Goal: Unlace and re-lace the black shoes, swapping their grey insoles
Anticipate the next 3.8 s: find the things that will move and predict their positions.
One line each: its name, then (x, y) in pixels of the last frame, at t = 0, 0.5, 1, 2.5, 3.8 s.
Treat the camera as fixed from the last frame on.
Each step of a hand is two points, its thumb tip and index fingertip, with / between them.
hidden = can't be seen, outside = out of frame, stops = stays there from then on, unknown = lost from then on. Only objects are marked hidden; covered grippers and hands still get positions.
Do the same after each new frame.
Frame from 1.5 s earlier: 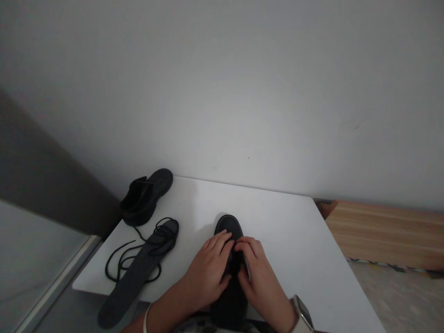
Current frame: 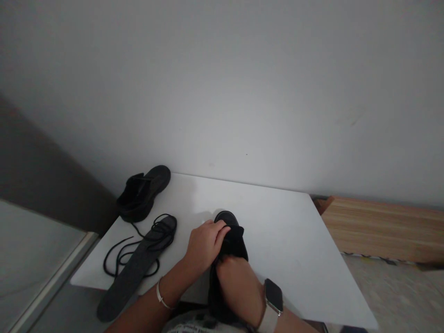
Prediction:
black shoe: (231, 254) (225, 270) (223, 267) (216, 247) (167, 194)
grey insole: hidden (237, 254) (238, 271) (128, 244) (159, 261)
left hand: (227, 228)/(225, 234) (227, 246)/(232, 232) (225, 258)/(241, 249) (78, 280)/(90, 266) (178, 261)/(182, 238)
right hand: (226, 270)/(218, 272) (237, 250)/(237, 256) (242, 245)/(240, 255) (237, 236)/(240, 251) (181, 186)/(178, 187)

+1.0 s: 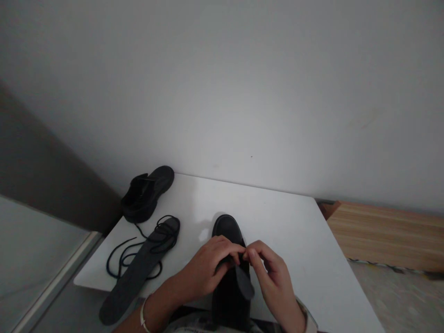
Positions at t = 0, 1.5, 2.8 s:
black shoe: (229, 276) (221, 253) (171, 196)
grey insole: (243, 278) (132, 248) (161, 263)
left hand: (230, 264)/(247, 255) (82, 285)/(94, 270) (181, 264)/(185, 241)
right hand: (248, 252)/(245, 262) (242, 242)/(244, 256) (185, 188)/(182, 189)

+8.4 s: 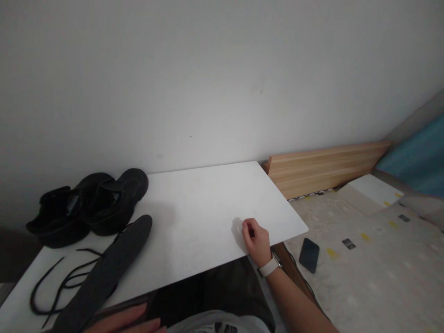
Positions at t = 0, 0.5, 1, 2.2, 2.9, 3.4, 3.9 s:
black shoe: (117, 201) (117, 201) (117, 201) (184, 228) (196, 240) stops
grey insole: (105, 273) (105, 273) (105, 273) (105, 273) (105, 273) (116, 266) (98, 274)
right hand: (244, 225)/(242, 228) (244, 224)/(242, 229) (242, 225)/(243, 228) (236, 223)/(234, 220) (201, 207)/(200, 204) (216, 206)/(216, 203) (217, 232)/(212, 225)

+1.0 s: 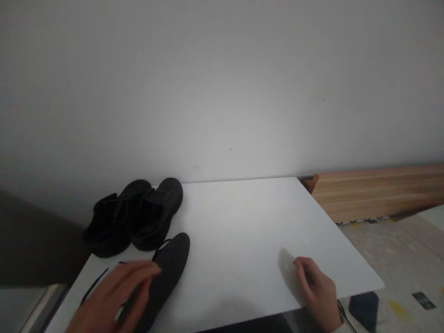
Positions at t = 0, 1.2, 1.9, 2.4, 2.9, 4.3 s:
black shoe: (157, 215) (241, 272) (250, 284) (251, 282) (251, 282) (251, 269)
grey insole: (157, 282) (157, 282) (157, 282) (156, 290) (151, 321) (280, 304)
left hand: (144, 274)/(149, 257) (232, 327)/(246, 330) outside (158, 288)/(149, 278) (162, 326)/(157, 304) (244, 270)/(247, 241)
right hand: (295, 264)/(294, 266) (295, 266)/(290, 260) (248, 237)/(244, 230) (269, 240)/(264, 233) (291, 292)/(283, 280) (304, 330)/(295, 322)

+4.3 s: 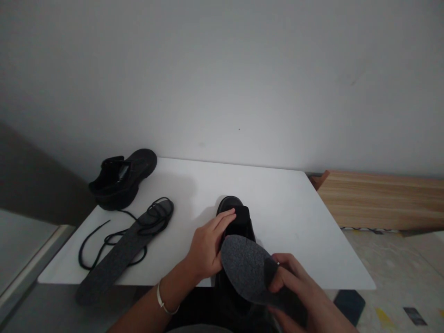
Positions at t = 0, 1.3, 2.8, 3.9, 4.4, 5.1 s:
black shoe: (238, 242) (240, 244) (238, 244) (242, 247) (245, 248) (235, 255)
grey insole: (260, 277) (251, 261) hidden hidden hidden hidden
left hand: (232, 242)/(239, 218) (229, 250)/(233, 220) (228, 250)/(234, 222) (229, 249)/(236, 223) (232, 247)/(237, 223) (215, 238)/(226, 214)
right hand: (279, 303)/(272, 295) (274, 278)/(270, 291) (240, 241)/(237, 243) (246, 262)/(228, 233) (250, 274)/(228, 236) (253, 245)/(248, 233)

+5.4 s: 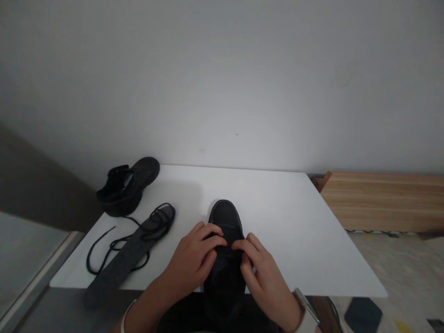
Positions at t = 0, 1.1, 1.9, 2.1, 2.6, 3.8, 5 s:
black shoelace: (157, 223) (154, 219) (154, 218) (166, 248) (222, 258) (229, 229) (223, 205)
left hand: (212, 248)/(230, 249) (135, 222)/(136, 222) (147, 216)/(147, 215) (156, 258)/(163, 252) (159, 258)/(159, 268) (206, 235)/(213, 239) (90, 212)/(80, 195)
right hand: (244, 255)/(231, 250) (243, 263)/(229, 255) (243, 264)/(230, 245) (231, 281)/(228, 242) (276, 251)/(271, 252) (221, 253)/(218, 237) (346, 216)/(356, 213)

